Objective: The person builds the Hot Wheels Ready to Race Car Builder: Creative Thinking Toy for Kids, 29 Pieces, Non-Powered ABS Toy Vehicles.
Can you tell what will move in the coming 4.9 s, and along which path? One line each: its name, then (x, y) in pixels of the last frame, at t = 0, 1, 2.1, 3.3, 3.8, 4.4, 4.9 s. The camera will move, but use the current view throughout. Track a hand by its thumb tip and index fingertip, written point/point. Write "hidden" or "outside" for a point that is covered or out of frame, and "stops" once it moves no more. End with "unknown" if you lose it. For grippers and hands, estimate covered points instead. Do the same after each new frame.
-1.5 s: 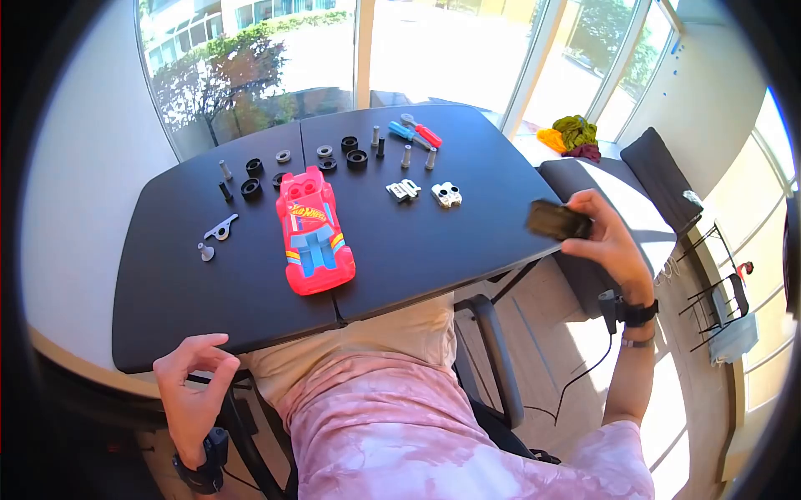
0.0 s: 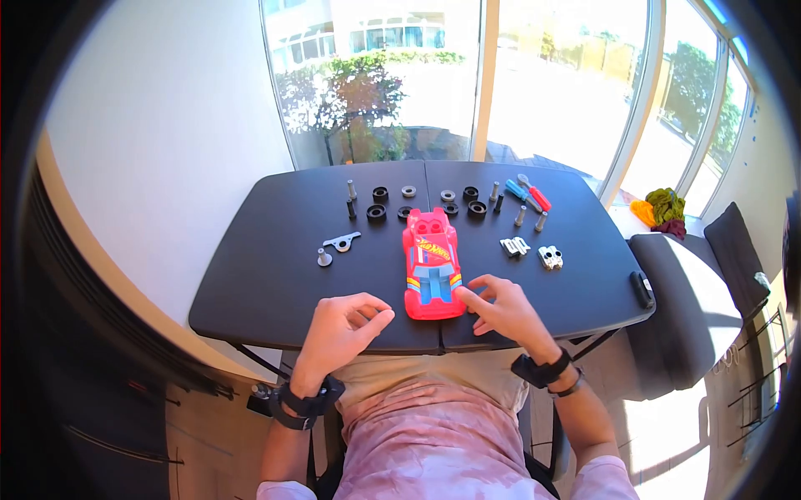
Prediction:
red toy car body: (432, 264) (446, 291) (467, 274) (472, 271) stops
black toy tire: (376, 214) (376, 214) (376, 214) (376, 214) (379, 212) (384, 211) (463, 299)
left hand: (388, 316)/(386, 312) (325, 256)/(390, 252) (350, 262)/(347, 264) (425, 291)/(422, 292) (383, 218)/(376, 213) (383, 216)/(379, 199) (462, 323)/(465, 276)
right hand: (459, 292)/(470, 292) (514, 252)/(507, 224) (503, 269)/(455, 276) (506, 270)/(460, 277) (509, 265)/(462, 279) (509, 265)/(463, 278) (504, 266)/(462, 264)

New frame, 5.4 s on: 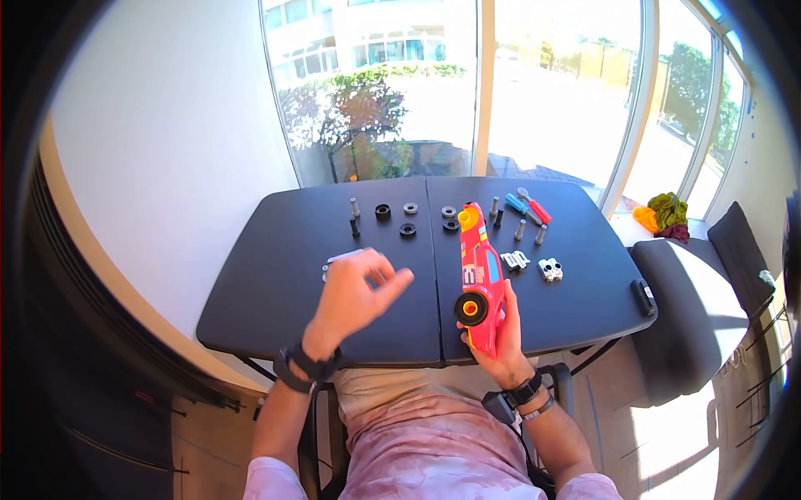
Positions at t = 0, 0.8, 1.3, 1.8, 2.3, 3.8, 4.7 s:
black toy wheel rim: (408, 230) (410, 220) (450, 304) (459, 313) stops
black toy bolt: (354, 227) (354, 227) (354, 227) (354, 227) (354, 227) (353, 227) (433, 302)
left hand: (407, 279)/(388, 284) (412, 229)/(412, 214) (453, 328)/(459, 284) (462, 337)/(465, 295) (454, 329)/(465, 297) (352, 229)/(344, 214) (449, 307)/(442, 293)

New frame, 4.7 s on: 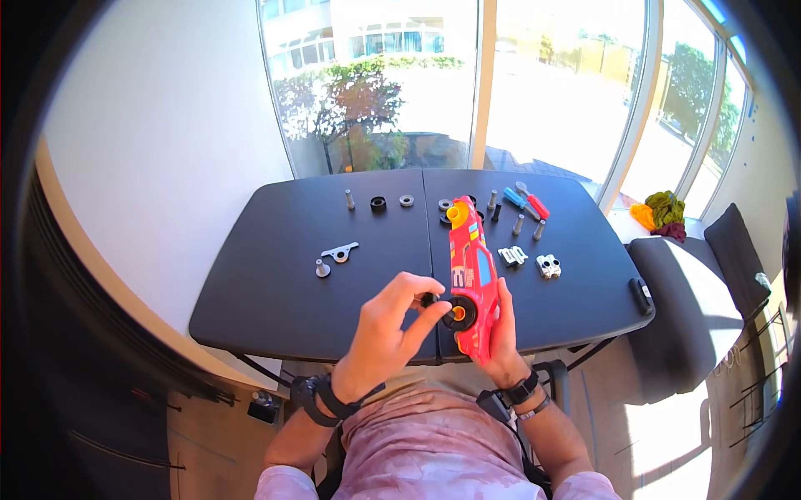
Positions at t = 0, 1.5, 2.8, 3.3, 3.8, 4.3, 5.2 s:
black toy bolt: (429, 300) (451, 313) (447, 312) (453, 315) (450, 312) (443, 315) (451, 316)
black toy tire: (378, 204) (378, 204) (378, 204) (379, 208) (379, 211) (426, 202) (444, 216)
left hand: (447, 307)/(440, 292) (442, 322)/(440, 301) (455, 321)/(448, 304) (410, 196)/(402, 184) (377, 215)/(376, 212) (424, 218)/(418, 187) (396, 197)/(394, 192)

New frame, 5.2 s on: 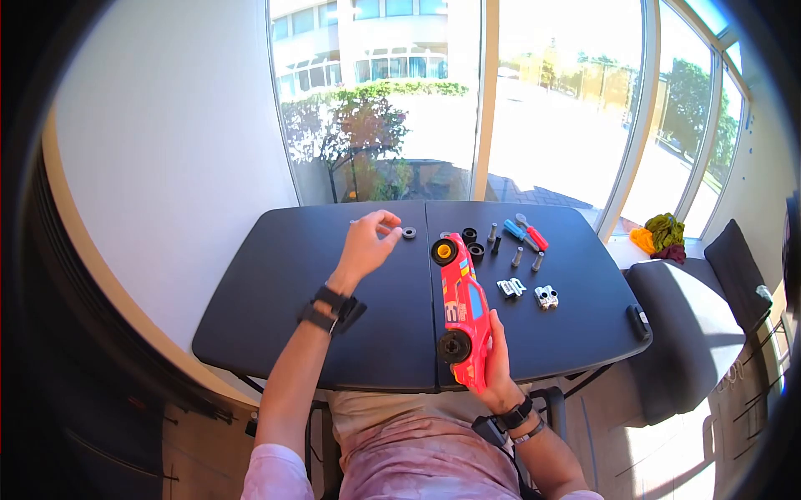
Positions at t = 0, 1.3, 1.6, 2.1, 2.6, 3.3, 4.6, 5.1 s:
gray toy wheel rim: (408, 232) (428, 242) (436, 252) (437, 252) (436, 253) (442, 252) stops
gray toy bolt: (353, 229) (353, 229) (353, 229) (353, 229) (353, 229) (353, 229) (353, 220) (436, 237)
left hand: (399, 232)/(397, 227) (432, 252)/(428, 226) (441, 263)/(434, 237) (433, 263)/(440, 239) (438, 259)/(436, 241) (447, 271)/(434, 250) (360, 228)/(358, 222) (439, 245)/(423, 245)

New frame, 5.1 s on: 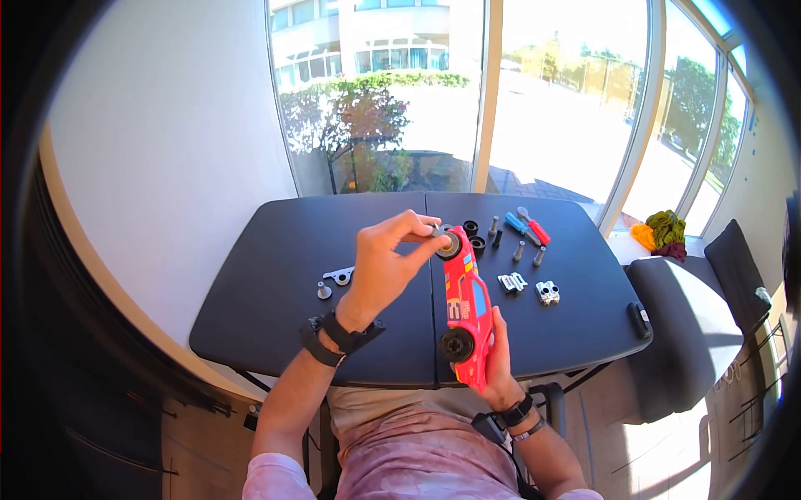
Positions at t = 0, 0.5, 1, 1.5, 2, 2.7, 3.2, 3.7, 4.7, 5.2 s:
red toy car body: (468, 306) (467, 306) (466, 307) (467, 307) (466, 307) (466, 307) (466, 308) (469, 305) (393, 297) (390, 300)
gray toy bolt: (437, 231) (444, 241) (443, 246) (442, 245) (442, 245) (442, 244) (443, 246) (449, 244) hidden hidden
black toy tire: (477, 245) (477, 245) (477, 245) (477, 245) (477, 245) (477, 245) (477, 245) (477, 245) (472, 245) (454, 266)
left hand: (440, 239)/(423, 239) (449, 252)/(442, 227) (444, 248)/(443, 220) (444, 252)/(442, 224) (434, 246)/(440, 226) (446, 250)/(441, 236) (453, 257)/(441, 239) (434, 276)/(421, 282) (368, 293)/(398, 292) (365, 291)/(396, 291)

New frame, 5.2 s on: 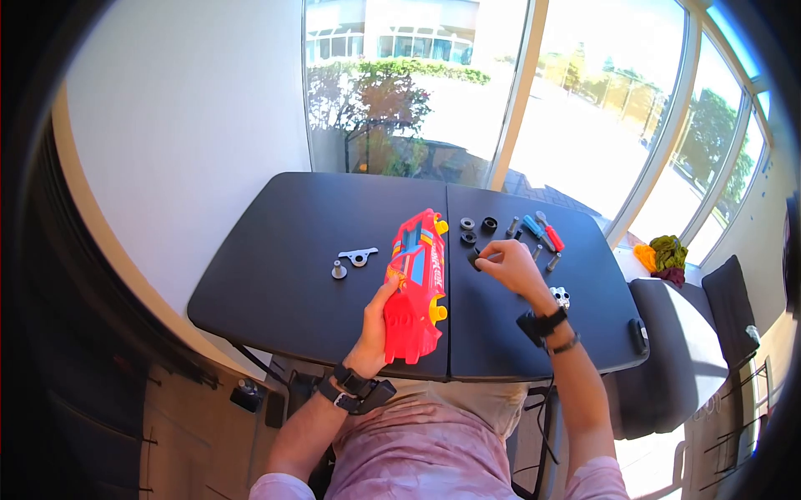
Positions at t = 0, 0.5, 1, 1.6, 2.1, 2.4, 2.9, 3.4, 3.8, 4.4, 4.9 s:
black toy tire: (477, 260) (443, 317) stops
right hand: (484, 266)/(485, 261) (440, 332)/(450, 297) (495, 292)/(496, 320) (537, 213)/(536, 235) (501, 210)/(505, 221) (491, 220)/(491, 222) (489, 224)/(485, 222) (490, 227)/(484, 227) (488, 229)/(483, 228) (485, 228)/(484, 221) (473, 256)/(476, 249)

